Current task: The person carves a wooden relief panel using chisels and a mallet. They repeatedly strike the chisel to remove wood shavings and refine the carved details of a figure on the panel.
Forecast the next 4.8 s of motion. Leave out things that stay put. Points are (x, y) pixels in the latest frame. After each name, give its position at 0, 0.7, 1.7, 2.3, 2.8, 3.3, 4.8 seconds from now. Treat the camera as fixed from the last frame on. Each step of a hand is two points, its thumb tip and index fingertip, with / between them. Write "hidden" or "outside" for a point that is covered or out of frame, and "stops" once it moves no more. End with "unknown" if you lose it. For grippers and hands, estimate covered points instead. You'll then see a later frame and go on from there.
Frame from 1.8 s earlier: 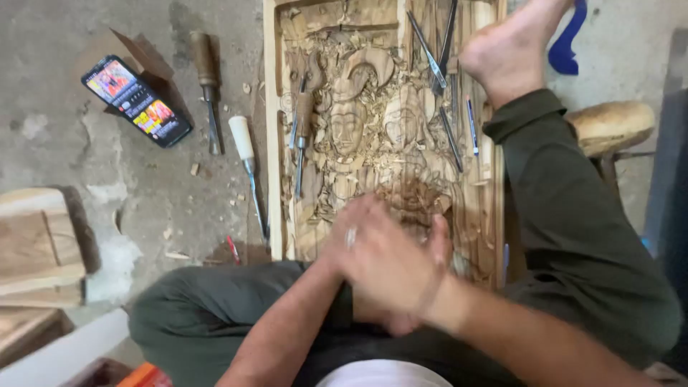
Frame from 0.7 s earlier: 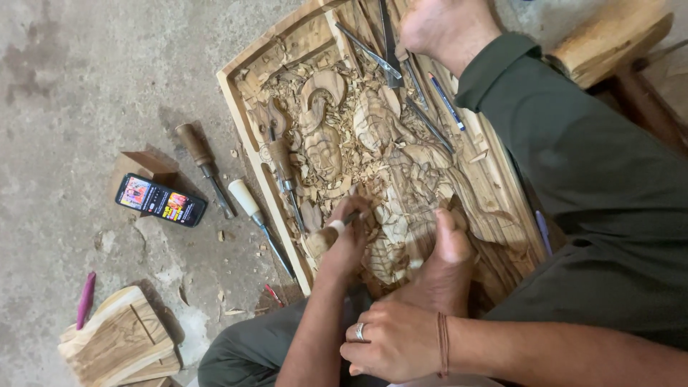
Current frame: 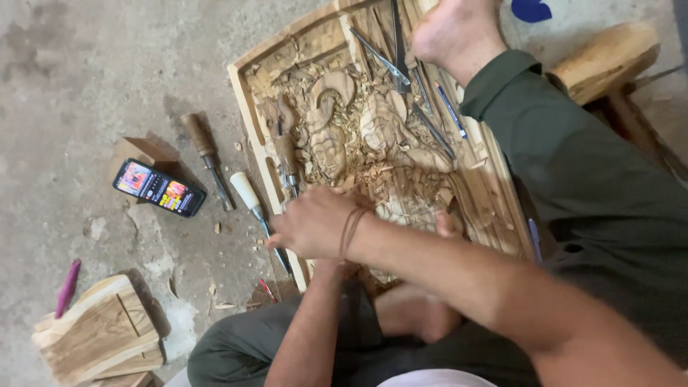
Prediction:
wood-handled chisel with white band: (342, 208) (348, 197) (268, 155) (282, 113) stops
wood-handled gouge with metal ferrule: (291, 175) (291, 175) hidden (286, 184) (351, 156) (357, 157) (352, 152)
left hand: (354, 201)/(353, 200) (364, 202)/(366, 206) (292, 188)/(289, 180) (294, 211)/(289, 207) (361, 182)/(357, 181) (363, 182)/(363, 174) (360, 181)/(355, 181)
right hand: (271, 249)/(298, 229) (275, 323)/(274, 306) (400, 234)/(388, 221) (391, 209)/(382, 195) (355, 162)/(352, 98) (348, 148)/(335, 112) (341, 144)/(330, 110)

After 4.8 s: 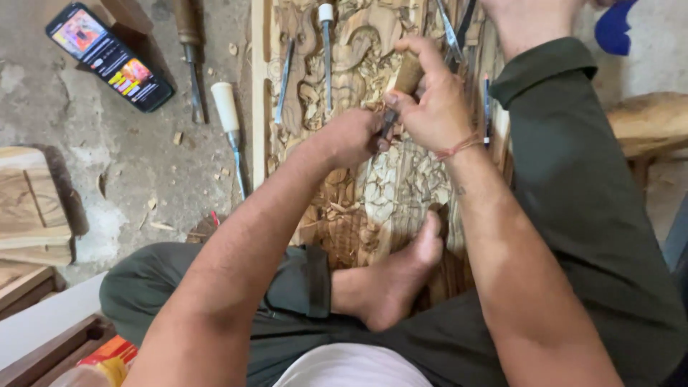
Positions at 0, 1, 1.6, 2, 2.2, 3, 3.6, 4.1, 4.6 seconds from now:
wood-handled gouge with metal ferrule: (392, 110) (395, 118) (392, 116) (399, 113) (398, 110) (400, 112) (403, 113) (406, 118) (405, 120)
right hand: (388, 95)/(397, 49) (389, 104)/(393, 58) (389, 100)/(393, 52) (394, 99)/(405, 50) (394, 95)/(403, 48) (397, 97)/(408, 49) (398, 98)/(412, 53) (403, 102)/(416, 54) (402, 105)/(417, 59)

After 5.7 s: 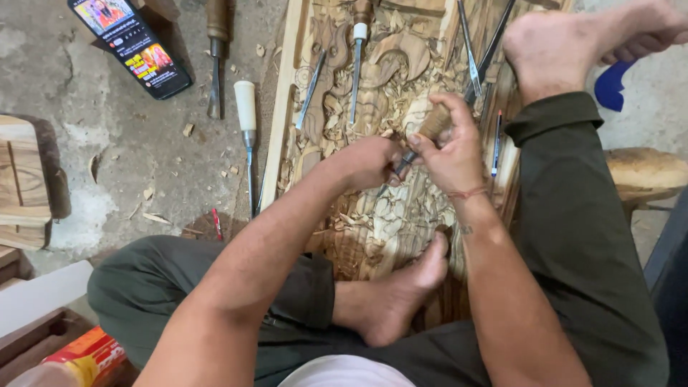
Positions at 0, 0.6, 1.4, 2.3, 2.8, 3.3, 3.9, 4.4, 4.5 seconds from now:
wood-handled chisel with white band: (359, 44) (359, 44) (359, 44) (348, 27) (407, 102) (418, 134) (425, 138) (412, 134) (395, 149)
wood-handled gouge with metal ferrule: (412, 153) (403, 150) (390, 145) (293, 32) (300, 52) stops
left hand: (392, 176)/(393, 176) (368, 185)/(367, 169) (389, 173)/(391, 174) (302, 86)/(304, 83) (395, 147)/(388, 144) (387, 167)/(395, 165) (390, 170)/(397, 161) (386, 174)/(383, 172) (383, 187)/(378, 186)
right hand: (409, 139)/(425, 97) (330, 155)/(303, 121) (393, 143)/(408, 104) (336, 26)/outside (391, 101)/(418, 70) (407, 133)/(429, 84) (414, 134)/(436, 91) (399, 138)/(416, 92) (384, 150)/(389, 106)

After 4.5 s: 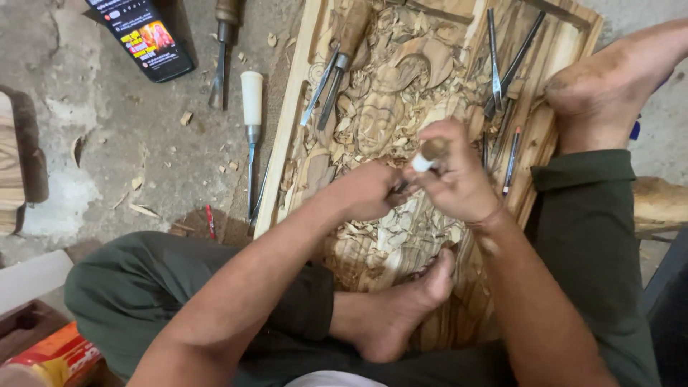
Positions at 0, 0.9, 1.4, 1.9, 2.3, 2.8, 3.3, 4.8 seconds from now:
wood-handled chisel with white band: (419, 167) (437, 144) (442, 149) (418, 143) (424, 133) (443, 146) (451, 152) (432, 149)
left hand: (401, 205)/(395, 204) (402, 188)/(401, 186) (405, 192)/(404, 188) (407, 190)/(401, 186) (415, 188)/(407, 182) (411, 186)/(410, 187) (410, 188)/(412, 186) (407, 191)/(407, 183)
right hand: (411, 169)/(427, 125) (426, 145)/(449, 94) (430, 153)/(456, 106) (404, 147)/(408, 100) (406, 143)/(404, 93) (430, 148)/(456, 102) (436, 153)/(471, 107) (421, 150)/(441, 106)

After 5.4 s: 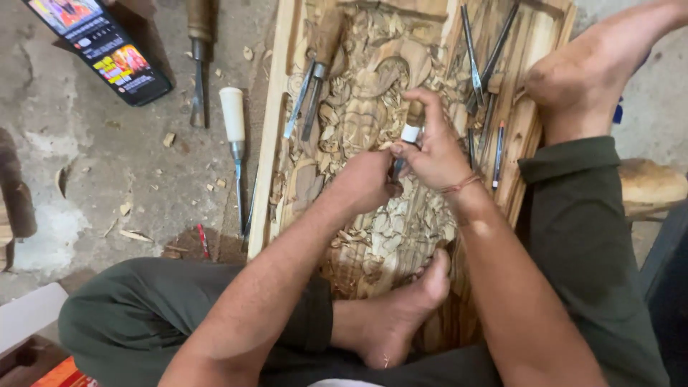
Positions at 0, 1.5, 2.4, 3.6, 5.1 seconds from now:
wood-handled chisel with white band: (409, 141) (428, 159) (422, 151) (417, 273) (424, 262)
left hand: (395, 192)/(388, 184) (400, 197)/(398, 186) (399, 198)/(396, 189) (408, 223)/(407, 235) (411, 221)/(411, 231)
right hand: (397, 144)/(404, 96) (416, 155)/(443, 112) (406, 148)/(429, 105) (414, 295)/(418, 267) (429, 293)/(420, 264)

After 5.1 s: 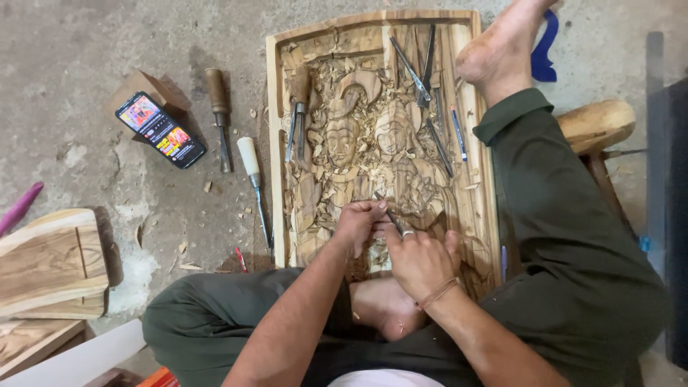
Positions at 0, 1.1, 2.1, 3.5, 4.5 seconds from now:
wood-handled chisel with white band: (400, 228) (324, 224) (262, 178) (272, 183) (272, 183)
flat chisel with white plastic handle: (255, 181) (255, 181) (255, 181) (251, 169) (338, 170)
left hand: (385, 202)/(388, 211) (312, 254)/(313, 242) (268, 209)/(265, 206) (267, 204)/(268, 202) (364, 197)/(362, 196)
right hand: (405, 246)/(394, 226) (393, 282)/(389, 240) (366, 253)/(358, 224) (383, 276)/(380, 267) (309, 146)/(307, 131)

